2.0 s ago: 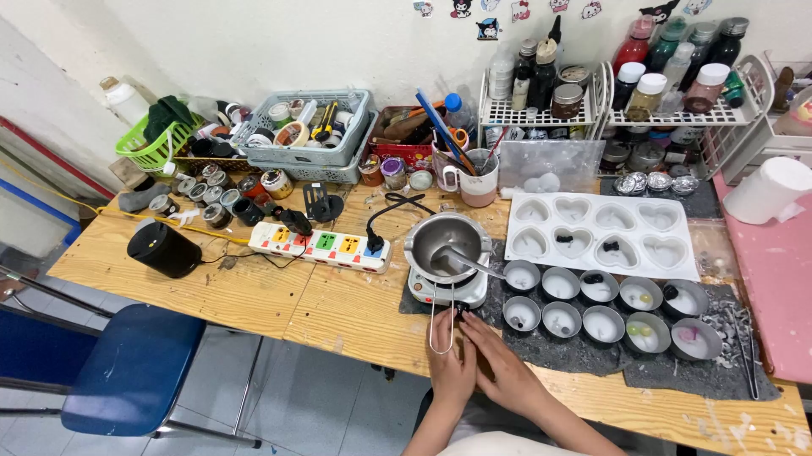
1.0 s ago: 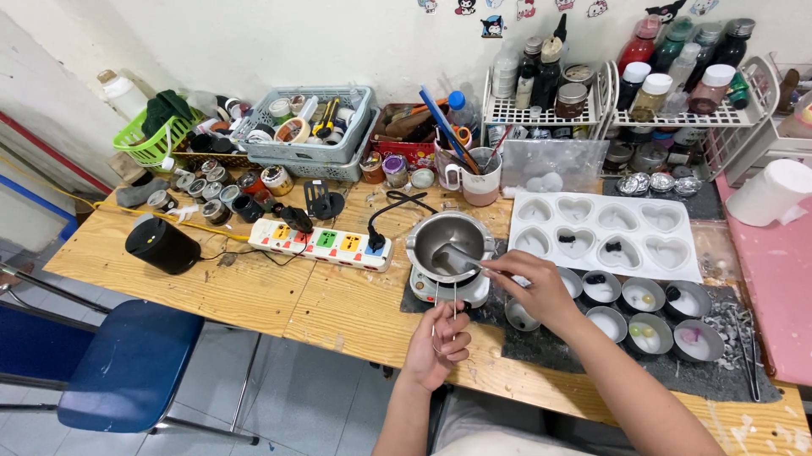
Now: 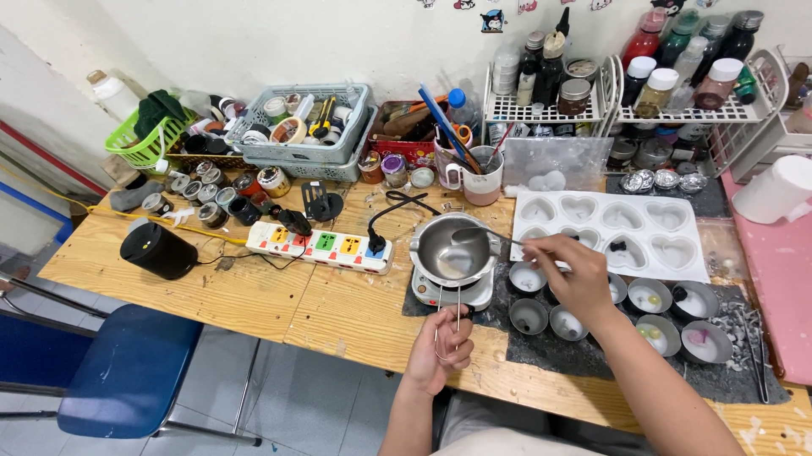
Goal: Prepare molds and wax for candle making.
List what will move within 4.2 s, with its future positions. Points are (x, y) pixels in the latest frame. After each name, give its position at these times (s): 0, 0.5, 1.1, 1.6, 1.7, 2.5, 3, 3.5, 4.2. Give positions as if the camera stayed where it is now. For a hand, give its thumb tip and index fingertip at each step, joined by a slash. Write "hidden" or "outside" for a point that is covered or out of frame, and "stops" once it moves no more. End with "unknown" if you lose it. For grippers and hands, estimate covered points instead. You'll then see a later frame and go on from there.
metal spoon: (497, 236) (508, 239) (506, 244) (509, 241) (509, 242) (497, 255) (507, 249) (549, 247) (773, 278)
left hand: (443, 310)/(463, 313) (427, 282)/(412, 262) (451, 256)/(443, 253) (458, 251)/(450, 244) (457, 249)/(447, 245) (454, 247)/(445, 247) (460, 249)/(454, 251) (449, 250)/(448, 245) (478, 259)/(470, 254)
right hand: (532, 251)/(526, 241) (567, 245)/(559, 239) (565, 253)/(558, 245) (568, 252)/(561, 244) (562, 257)/(555, 250) (536, 287)/(536, 278) (539, 285)/(541, 279) (590, 277)/(590, 272) outside/(809, 330)

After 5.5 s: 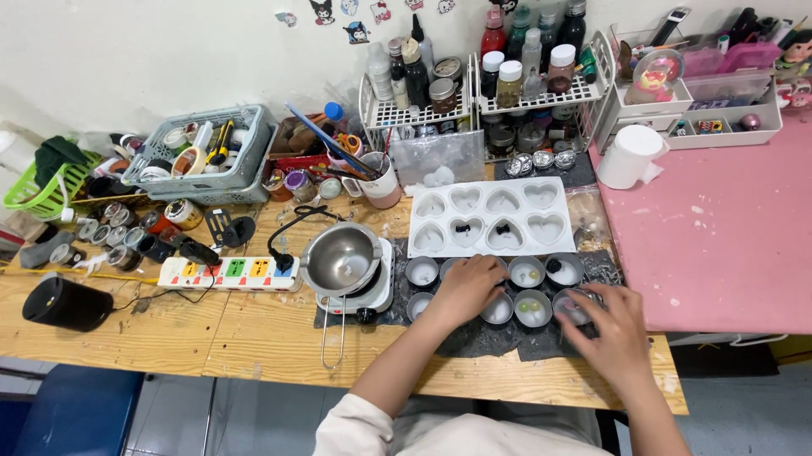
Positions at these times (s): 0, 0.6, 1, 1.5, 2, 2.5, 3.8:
left hand: (501, 291)/(504, 278) (483, 281)/(479, 272) (496, 293)/(483, 272) (497, 296)/(483, 272) (496, 297)/(484, 270) (495, 291)/(482, 257) (494, 268)/(476, 251)
right hand: (562, 319)/(572, 296) (524, 308)/(525, 294) (537, 309)/(522, 305) (530, 313)/(516, 314) (526, 313)/(516, 311) (522, 269)/(516, 256) (502, 241)/(498, 226)

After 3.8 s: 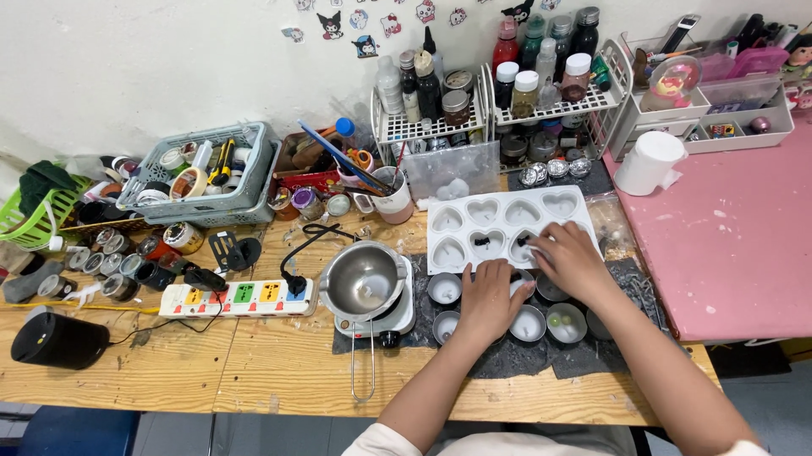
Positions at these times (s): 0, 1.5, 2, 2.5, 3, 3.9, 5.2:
small black wax piece: (524, 239) (609, 238) (617, 256) stops
small black wax piece: (481, 241) (481, 241) (482, 242) (483, 239) (484, 237) (620, 241) hidden
left hand: (532, 287)/(509, 269) (518, 281)/(485, 253) (512, 280)/(491, 259) (514, 286)/(490, 261) (516, 282)/(490, 256) stops
right hand: (536, 258)/(531, 242) (613, 238)/(609, 225) (487, 250)/(480, 241) (481, 243)/(484, 239) (480, 232)/(488, 228) (628, 246)/(630, 236) (589, 219)/(594, 221)

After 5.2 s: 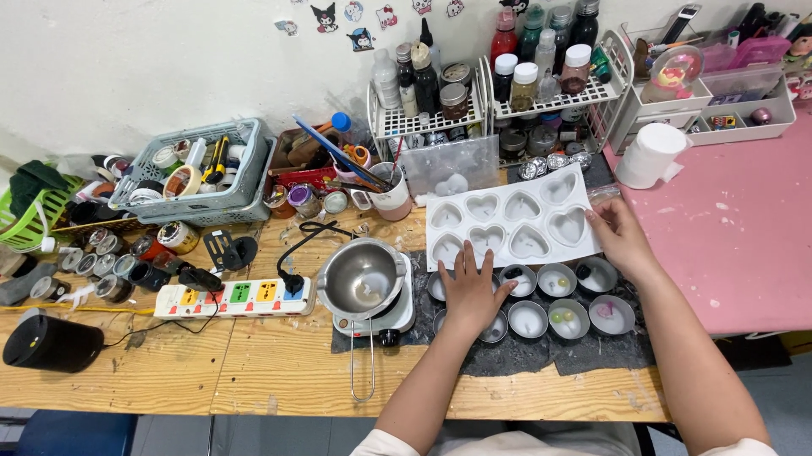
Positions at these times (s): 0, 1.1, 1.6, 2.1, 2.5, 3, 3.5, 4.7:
white silicone heart mold: (510, 222) (503, 222) (507, 224) (501, 197) (574, 143) (600, 139) (561, 201) (552, 209)
translucent white wax heart: (568, 227) (559, 223) (564, 227) (538, 182) (604, 139) (683, 140) (640, 220) (620, 227)
left hand: (514, 283)/(487, 250) (513, 278)/(483, 251) (513, 279)/(483, 253) (502, 266)/(480, 241) (509, 263)/(489, 230) (475, 221)/(505, 214) (466, 229)/(467, 212) (453, 209)/(451, 198)
right hand: (587, 214)/(593, 216) (575, 200)/(584, 201) (561, 199)/(575, 207) (541, 136)/(554, 146) (598, 78)/(612, 94) (697, 62)/(694, 89) (671, 173)/(660, 173) (653, 191)/(645, 197)

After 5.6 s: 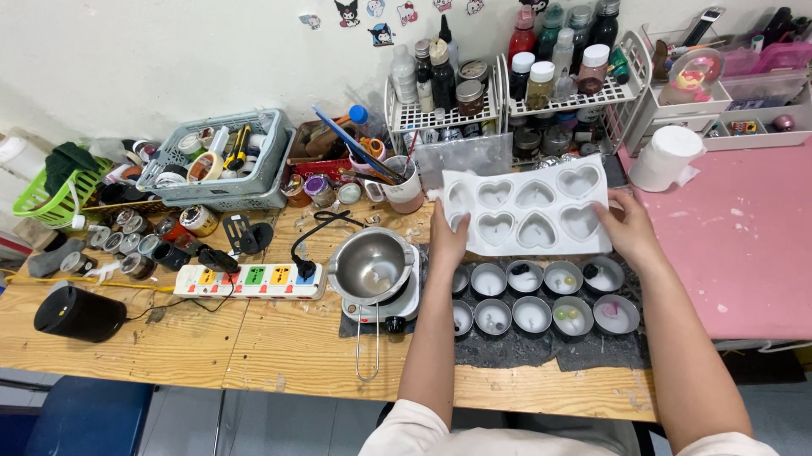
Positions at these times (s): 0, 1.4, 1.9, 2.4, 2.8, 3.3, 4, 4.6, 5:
metal spoon: (652, 302) (652, 302) (652, 302) (661, 289) (656, 291) (638, 276) (673, 259) (644, 286) hidden
left hand: (466, 215)/(435, 197) (514, 256)/(494, 222) (517, 259)/(495, 224) (523, 260)/(502, 231) (532, 259)/(518, 233) (559, 263)/(553, 244) (559, 266)/(553, 244) (572, 259)/(563, 238) (570, 260)/(567, 237)
right hand: (597, 202)/(598, 198) (615, 239)/(618, 225) (640, 276)/(639, 267) (668, 314)/(673, 293) (659, 310)/(663, 295) (630, 289)/(632, 283) (690, 276)/(696, 276) (641, 270)/(646, 260) (587, 225)/(601, 230)

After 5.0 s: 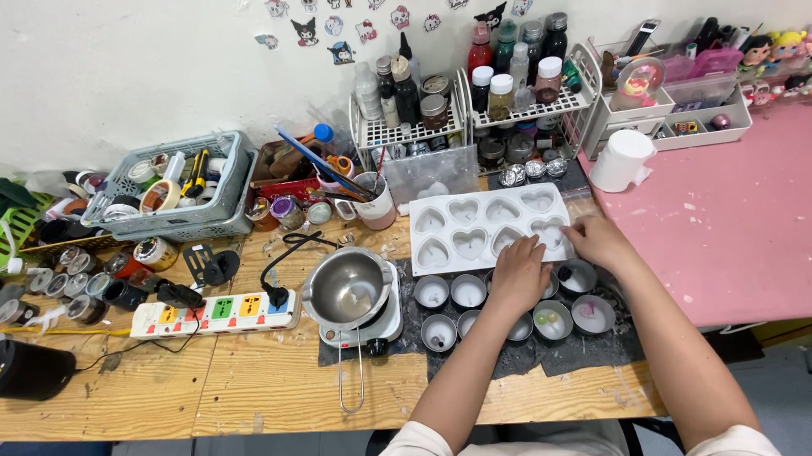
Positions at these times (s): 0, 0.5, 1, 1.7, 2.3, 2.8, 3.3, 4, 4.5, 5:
translucent white wax heart: (548, 233) (545, 227) (548, 222) (546, 225) (540, 232) (533, 217) (542, 243) (361, 279) (357, 296) (357, 296)
left hand: (548, 269)/(542, 246) (552, 262)/(537, 229) (546, 251)/(535, 217) (546, 256)/(534, 215) (541, 235)/(539, 231) (525, 213)/(524, 211) (523, 240)/(527, 236) (483, 277)/(479, 259) (478, 276)/(474, 265) (465, 268)/(454, 254)
right hand: (560, 232)/(573, 236) (559, 221)/(567, 219) (565, 215)/(572, 214) (564, 219)/(568, 217) (554, 228)/(559, 220) (566, 234)/(573, 226) (559, 237)/(555, 230) (368, 266)/(376, 258) (371, 274)/(375, 266) (512, 236)/(520, 229)

